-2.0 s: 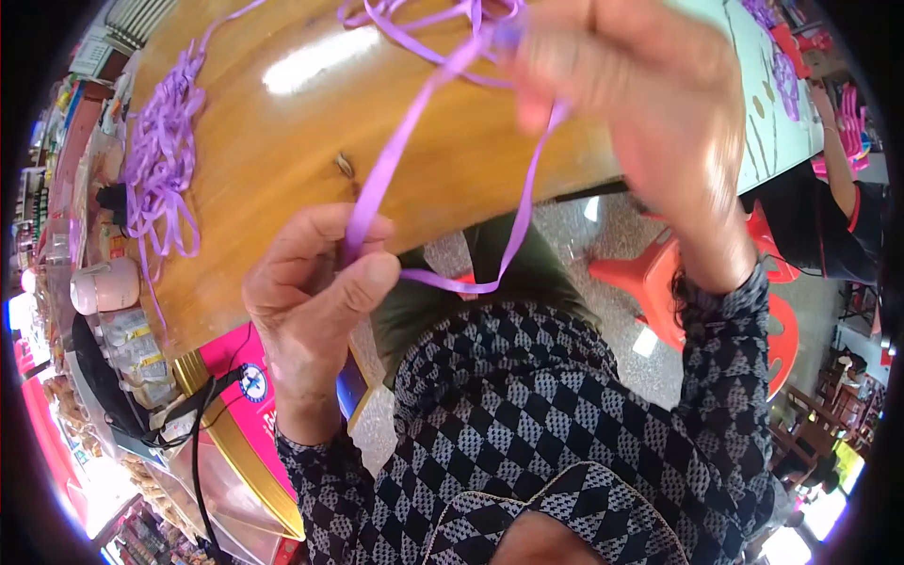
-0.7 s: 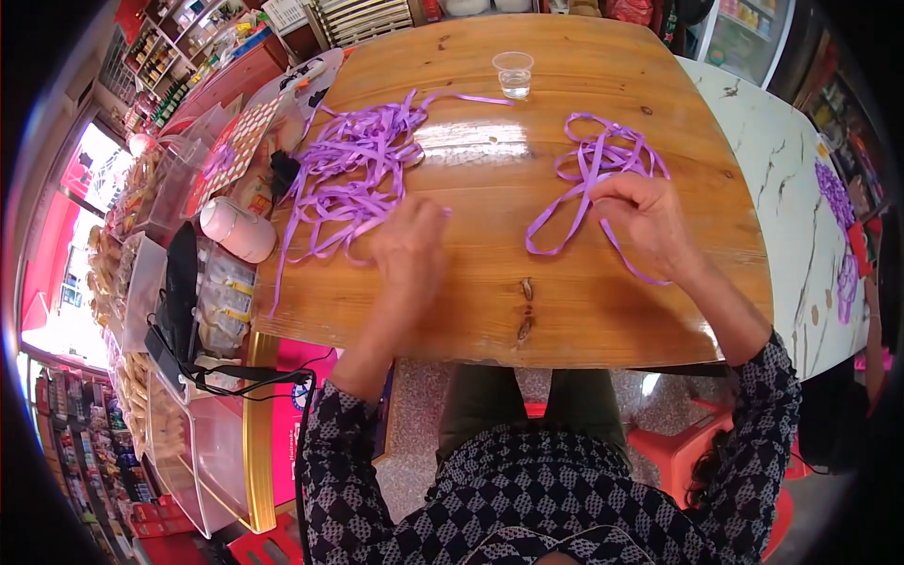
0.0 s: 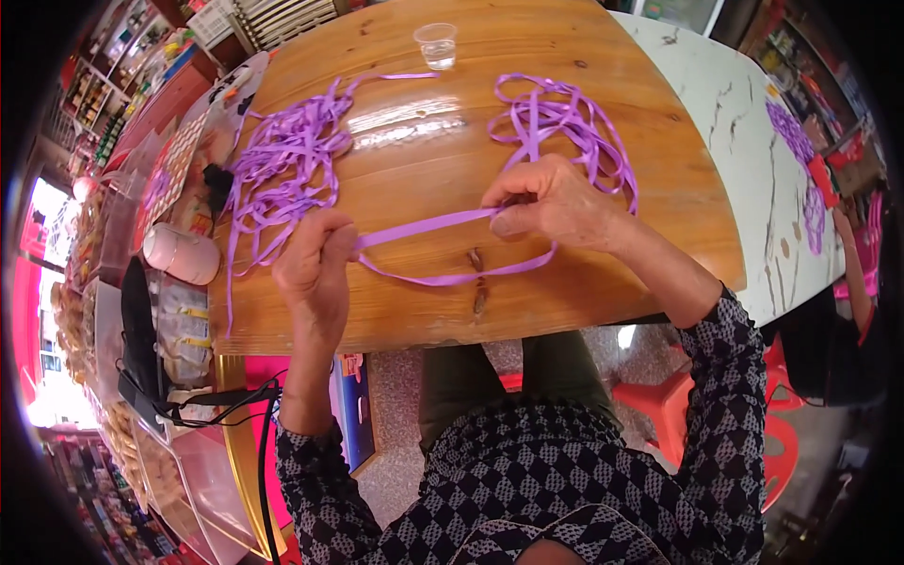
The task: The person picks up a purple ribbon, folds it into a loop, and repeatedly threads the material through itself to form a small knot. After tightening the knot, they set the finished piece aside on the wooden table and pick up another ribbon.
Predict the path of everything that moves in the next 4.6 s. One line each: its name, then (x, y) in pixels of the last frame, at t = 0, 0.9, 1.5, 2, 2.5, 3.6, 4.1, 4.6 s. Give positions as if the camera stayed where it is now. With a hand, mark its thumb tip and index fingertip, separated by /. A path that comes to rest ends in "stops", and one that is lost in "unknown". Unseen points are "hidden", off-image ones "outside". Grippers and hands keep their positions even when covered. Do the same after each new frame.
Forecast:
purple satin ribbon: (421, 227) (395, 281) (415, 289) (443, 320) (430, 316) (513, 356) (479, 414) (519, 370)
left hand: (346, 227)/(347, 225) (537, 308)/(528, 305) (485, 334)/(490, 266) (528, 373)/(532, 350) (514, 359)/(511, 331) (493, 356)/(505, 349) (334, 395)/(367, 366) (527, 417)/(516, 388)
right hand: (500, 228)/(493, 220) (533, 315)/(535, 302) (539, 348)/(543, 340) (532, 342)/(535, 327) (519, 342)/(508, 344) (525, 379)/(533, 371) (538, 424)/(552, 415) (531, 411)/(548, 406)

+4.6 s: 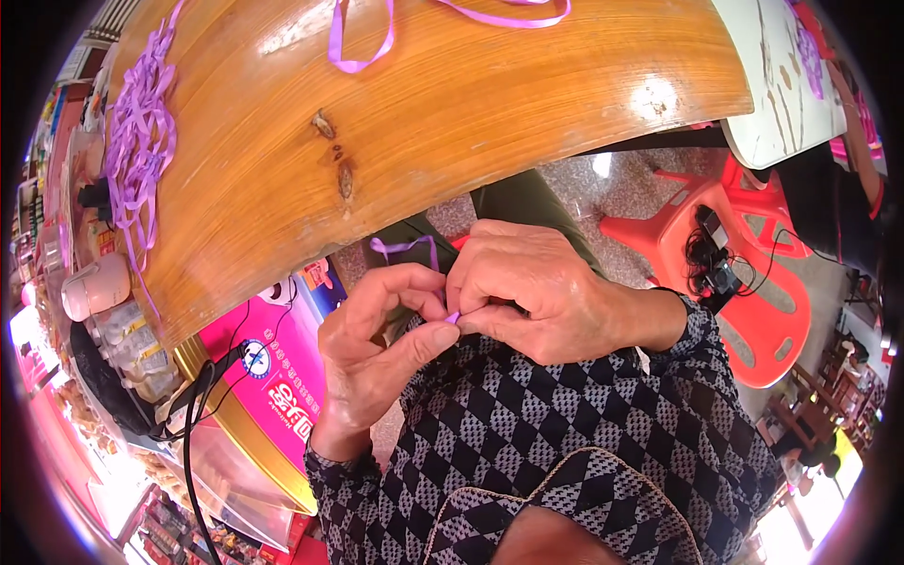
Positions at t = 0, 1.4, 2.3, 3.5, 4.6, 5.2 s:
purple satin ribbon: (432, 260) (453, 286) (446, 288) (459, 296) stops
left hand: (459, 331)/(436, 287) (449, 306)/(446, 277) (436, 294)/(411, 241) (455, 306)/(450, 287) (456, 309)/(453, 296) (451, 299)/(455, 293)
right hand: (468, 313)/(487, 307) (471, 290)/(476, 278) (460, 321)/(445, 278) (478, 326)/(457, 272) (471, 304)/(477, 288) (465, 321)/(451, 279)

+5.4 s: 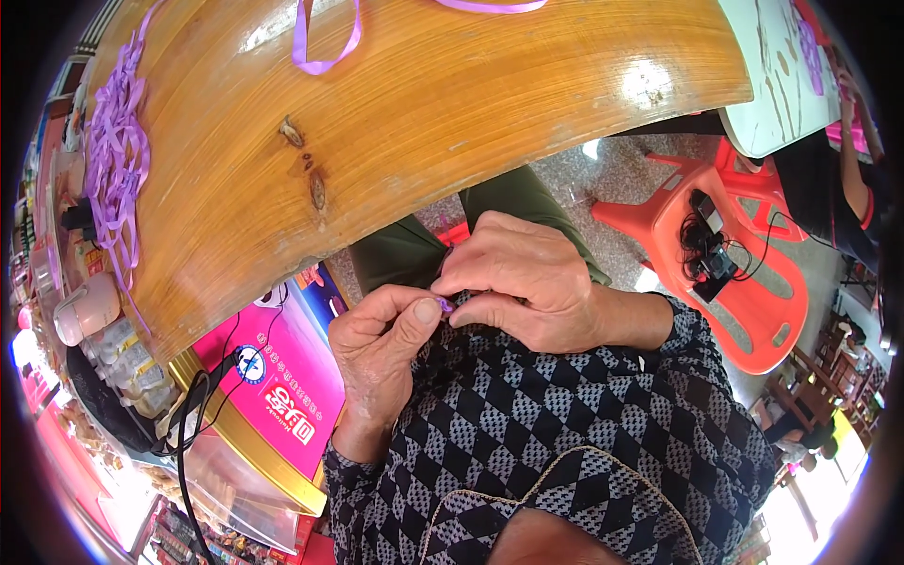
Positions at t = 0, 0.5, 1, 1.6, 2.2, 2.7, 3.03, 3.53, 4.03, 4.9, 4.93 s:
purple satin ribbon: (444, 304) (443, 304) (446, 300) (445, 322) (441, 296) (434, 316) (429, 304) (455, 313) (405, 286) (445, 265) (429, 268)
left hand: (431, 305)/(436, 297) (438, 314)/(434, 298) (438, 310)/(433, 294) (444, 323)/(439, 316) (445, 311)/(441, 306) (451, 345)/(443, 345) (399, 309)/(418, 314) (302, 307)/(331, 322) (317, 302)/(261, 285) (430, 301)/(449, 275) (434, 299)/(451, 267)
right hand: (455, 324)/(444, 288) (463, 305)/(466, 295) (464, 303)/(459, 283) (464, 328)/(476, 314) (457, 320)/(458, 302) (479, 335)/(494, 336) (487, 288)/(461, 260) (531, 269)/(531, 254) (507, 285)/(515, 280) (505, 278)/(511, 268) (496, 286)/(505, 276)

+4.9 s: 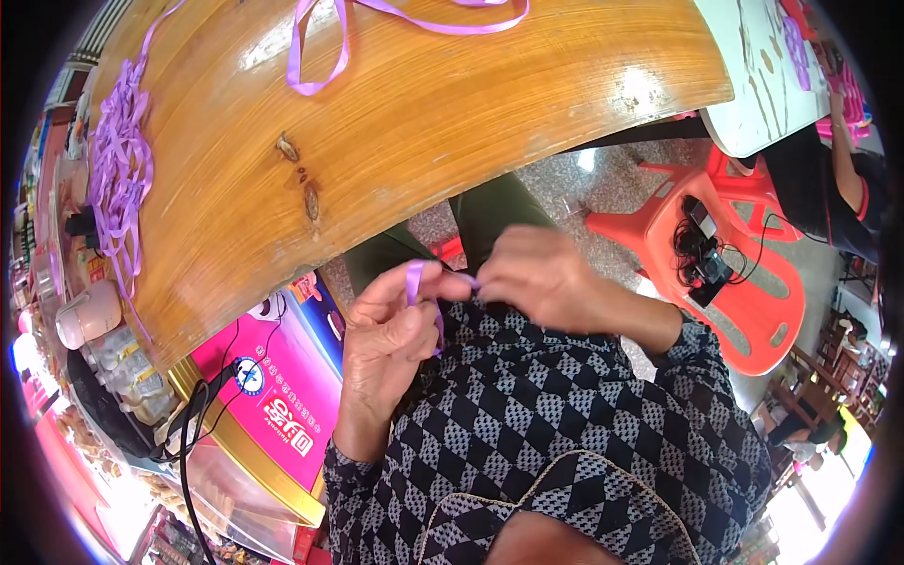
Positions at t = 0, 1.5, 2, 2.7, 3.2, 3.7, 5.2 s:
purple satin ribbon: (418, 275) (427, 316) (434, 298) (430, 291) (405, 347) (431, 330) (452, 315)
left hand: (422, 304)/(438, 274) (416, 309)/(424, 314) (414, 295)/(422, 295) (409, 295)/(424, 286) (317, 316)/(334, 304) (459, 350)/(432, 308) (448, 322)/(446, 310)
right hand: (484, 292)/(492, 282) (440, 323)/(435, 294) (446, 320)/(439, 299) (445, 302)/(451, 296) (475, 343)/(474, 329) (448, 331)/(462, 317) (463, 323)/(465, 303)

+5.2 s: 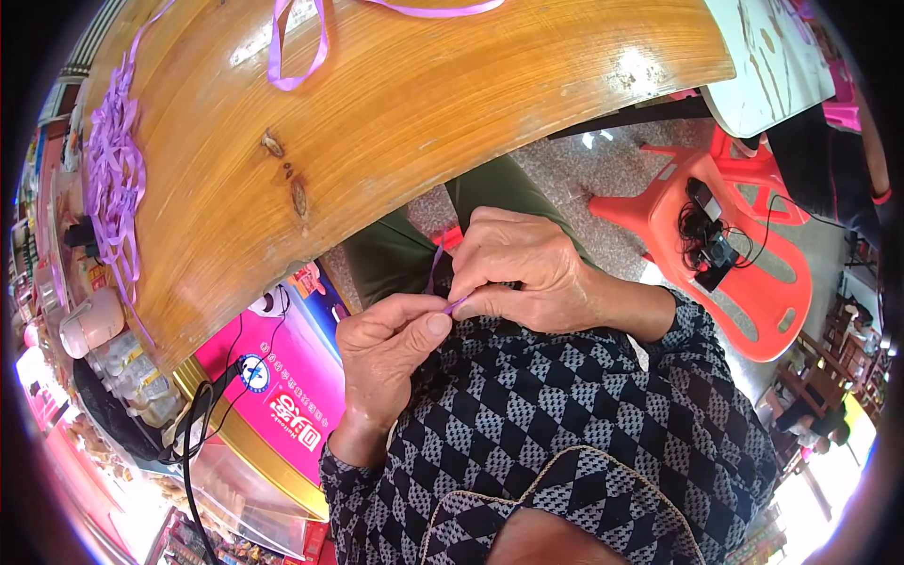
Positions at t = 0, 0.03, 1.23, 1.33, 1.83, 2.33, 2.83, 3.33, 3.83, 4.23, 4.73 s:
purple satin ribbon: (451, 307) (452, 306) (445, 297) (445, 298) (452, 302) (450, 298) (459, 301) (459, 297) (435, 281) (471, 330) (451, 296)
left hand: (446, 314)/(444, 301) (446, 317)/(444, 306) (444, 309)/(441, 292) (444, 308)/(441, 293) (443, 308)/(452, 294) (444, 305)/(449, 295) (449, 304)/(456, 295) (453, 305)/(453, 293) (459, 315)/(453, 318) (456, 342)/(445, 334) (447, 320)/(429, 250)
right hand: (461, 315)/(463, 294) (462, 315)/(464, 294) (461, 303)/(459, 286) (461, 300)/(462, 286) (464, 293)/(469, 279) (469, 293)/(470, 288) (480, 295)/(480, 294) (476, 298)/(474, 290) (464, 321)/(467, 300) (513, 305)/(528, 298) (501, 292)/(476, 235)

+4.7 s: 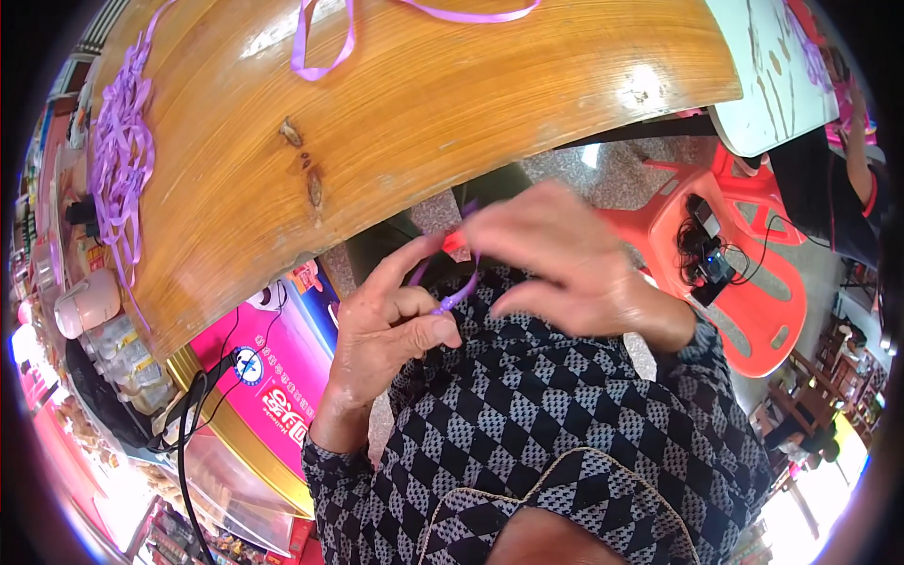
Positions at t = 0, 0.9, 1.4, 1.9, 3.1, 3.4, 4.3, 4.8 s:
purple satin ribbon: (456, 297) (452, 234) (480, 255) (467, 264) (437, 277) (437, 294) stops
left hand: (453, 319)/(436, 251) (268, 320)/(273, 329) (285, 330)/(289, 329) (243, 335)/(248, 325) (435, 312)/(436, 283) (444, 310)/(432, 288) (446, 305)/(435, 287) (444, 302)/(431, 285)
right hand: (506, 294)/(486, 237) (699, 150)/(694, 147) (739, 173)/(731, 169) (718, 159)/(717, 146) (460, 301)/(456, 285) (456, 299)/(452, 280) (455, 295)/(458, 278) (449, 301)/(456, 280)

